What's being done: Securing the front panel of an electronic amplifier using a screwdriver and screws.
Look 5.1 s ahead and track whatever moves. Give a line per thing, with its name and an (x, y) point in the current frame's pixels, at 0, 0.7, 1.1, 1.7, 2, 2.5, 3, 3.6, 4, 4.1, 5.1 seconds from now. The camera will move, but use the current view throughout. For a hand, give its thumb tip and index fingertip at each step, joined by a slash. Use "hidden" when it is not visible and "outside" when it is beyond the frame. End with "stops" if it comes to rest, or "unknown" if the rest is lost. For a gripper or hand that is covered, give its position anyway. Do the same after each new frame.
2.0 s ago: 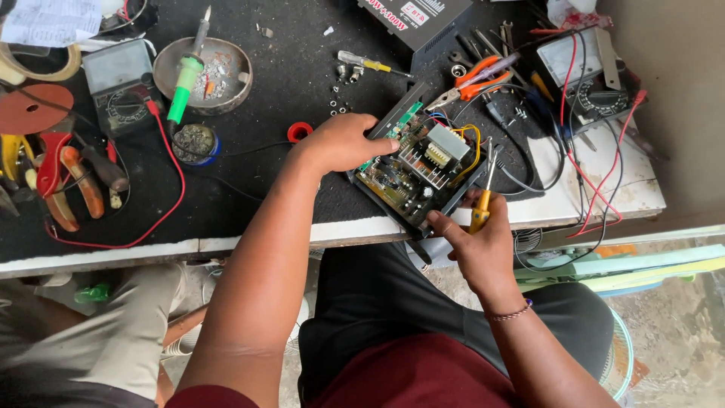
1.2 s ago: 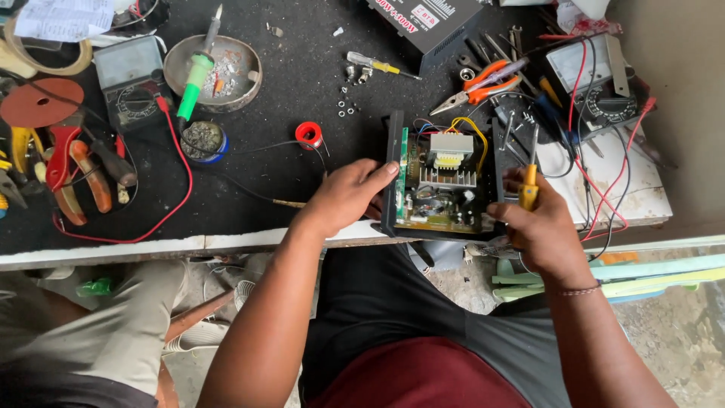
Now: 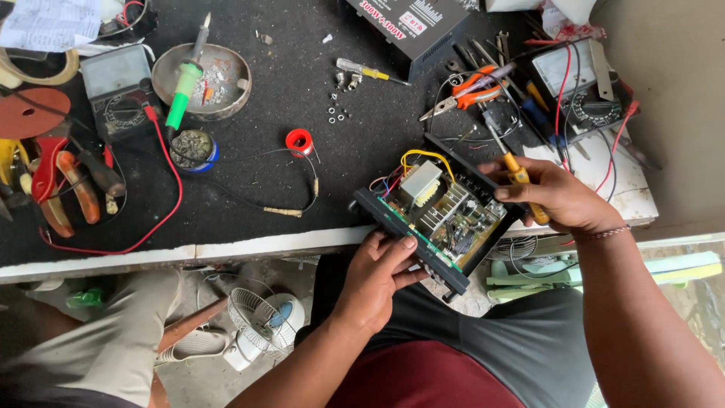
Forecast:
black open amplifier chassis: (439, 213) (445, 216) (446, 211) (454, 212) (462, 205) (449, 213) (449, 202) (460, 201) (461, 195) (463, 192) (460, 187)
left hand: (410, 241)/(410, 233) (420, 245)/(412, 222) (423, 245)/(410, 220) (440, 246)/(423, 226) (381, 227)/(399, 227) (368, 196)/(407, 199) (395, 221)/(405, 206) (393, 214)/(407, 198) (389, 208)/(392, 171) (389, 208)/(390, 170) (389, 193)/(399, 167)
right hand: (499, 195)/(481, 171) (505, 169)/(507, 147) (516, 256)/(507, 252) (498, 261)/(488, 258) (513, 256)/(497, 256) (517, 248)/(507, 240) (529, 214)/(513, 216) (530, 231)/(549, 183) (525, 211)/(544, 175) (527, 206)/(545, 171) (520, 190)/(542, 157)

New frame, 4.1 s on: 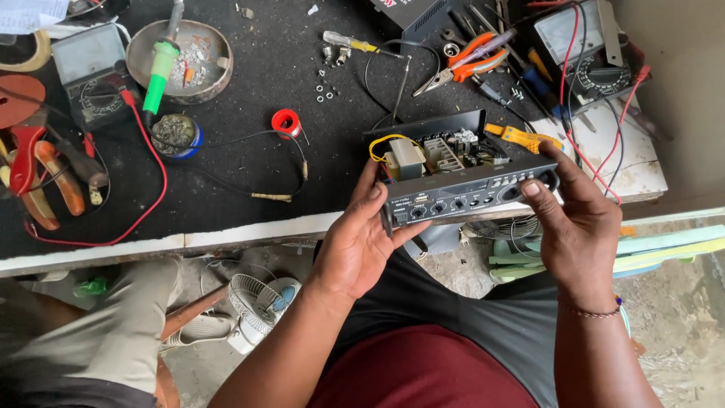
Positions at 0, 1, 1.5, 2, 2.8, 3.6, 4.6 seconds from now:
black open amplifier chassis: (458, 173) (454, 168) (457, 164) (454, 152) (463, 134) (462, 134) (459, 127)
left hand: (379, 193)/(380, 152) (378, 177)/(389, 149) (375, 168)/(393, 159) (364, 142)/(393, 140) (359, 127)/(398, 136) (412, 163)/(417, 100) (410, 156)/(408, 119)
right hand: (526, 186)/(546, 147) (519, 169)/(543, 132) (506, 207)/(547, 126) (502, 191)/(549, 108) (503, 172)/(548, 90) (504, 169)/(542, 85) (512, 163)/(529, 137)

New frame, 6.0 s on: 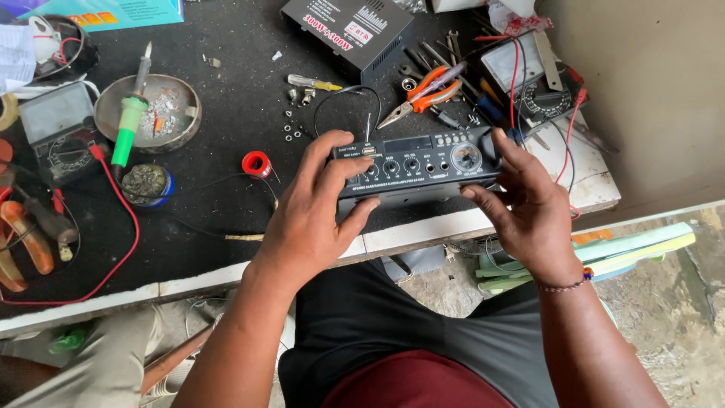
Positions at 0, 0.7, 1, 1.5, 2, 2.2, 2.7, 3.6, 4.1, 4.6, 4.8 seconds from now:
black open amplifier chassis: (419, 168) (415, 160) (413, 161) (403, 181) (416, 190) (421, 201) (437, 203) (445, 194) (427, 195) (433, 214) (434, 219)
left hand: (373, 196)/(366, 164) (371, 175)/(363, 138) (366, 178)/(356, 141) (358, 179)/(346, 152) (436, 198)/(434, 95) (459, 185)/(472, 126) (467, 165)/(480, 133) (478, 195)/(487, 120) (400, 202)/(354, 121) (367, 242)/(338, 188) (367, 247)/(340, 191)
right hand: (469, 192)/(498, 135) (470, 169)/(495, 111) (474, 171)/(496, 109) (465, 163)/(471, 101) (475, 177)/(484, 115) (478, 183)/(492, 122) (483, 184)/(476, 159) (501, 201)/(511, 156) (502, 200)/(512, 157) (506, 226)/(520, 176) (509, 230)/(524, 178)

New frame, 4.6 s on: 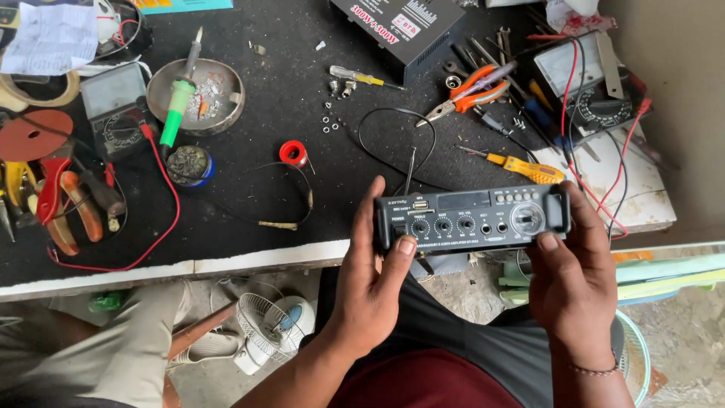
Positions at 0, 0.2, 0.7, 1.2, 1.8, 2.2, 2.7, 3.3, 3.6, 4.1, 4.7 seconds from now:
black open amplifier chassis: (471, 221) (472, 226) (472, 241) (473, 241) (473, 230) (472, 223) (472, 207) stops
left hand: (403, 244)/(376, 186) (403, 249)/(379, 189) (405, 259)/(396, 211) (418, 266)/(388, 205) (416, 269)/(387, 190) (414, 260)/(379, 183) (381, 246)/(380, 173) (379, 235)/(375, 170) (381, 236)/(378, 171) (385, 230)/(381, 169) (384, 225)/(384, 167)
right hand: (547, 240)/(567, 188) (550, 244)/(572, 191) (552, 252)/(573, 213) (544, 250)/(569, 209) (542, 261)/(564, 188) (538, 252)/(562, 180) (548, 234)/(566, 166) (551, 220)/(572, 159) (558, 223)/(570, 161) (566, 219)/(582, 162) (556, 218)/(578, 163)

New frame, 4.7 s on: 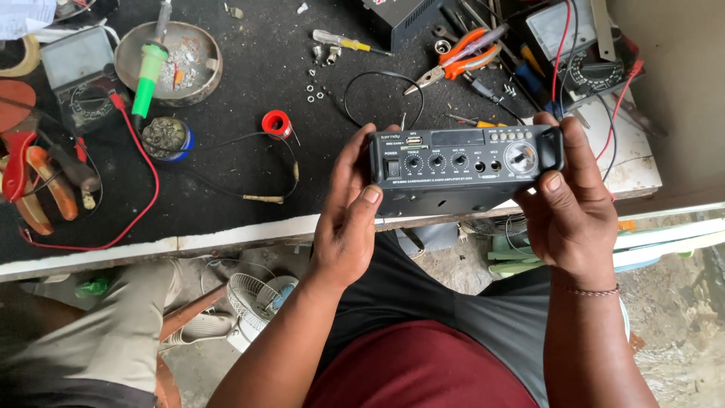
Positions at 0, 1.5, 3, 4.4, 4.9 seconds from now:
left hand: (372, 188)/(371, 130) (375, 199)/(374, 144) (376, 182)/(395, 117) (470, 204)/(464, 135) (469, 209)/(467, 134)
right hand: (547, 181)/(570, 124) (543, 186)/(564, 130) (548, 175)/(560, 129) (543, 185)/(555, 137) (546, 189)/(563, 135)

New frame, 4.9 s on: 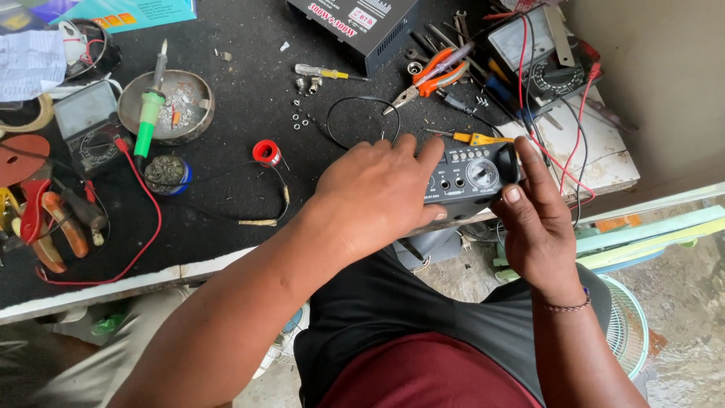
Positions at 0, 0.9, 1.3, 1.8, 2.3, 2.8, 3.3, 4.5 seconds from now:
black open amplifier chassis: (442, 181) (446, 207) (448, 206) (443, 206) (442, 205) (440, 204) (441, 206) (438, 179)
left hand: (441, 216)/(432, 148) (439, 240)/(432, 172) (451, 243)/(439, 166) (456, 237)/(443, 162) (457, 236)/(443, 167) (448, 241)/(440, 171) (449, 242)/(440, 171) (449, 210)/(439, 140)
right hand: (509, 191)/(522, 140) (463, 246)/(457, 209) (462, 241)/(455, 195) (462, 242)/(454, 201) (464, 240)/(455, 180) (523, 200)/(503, 167) (499, 201)/(493, 166) (501, 209)/(526, 157)

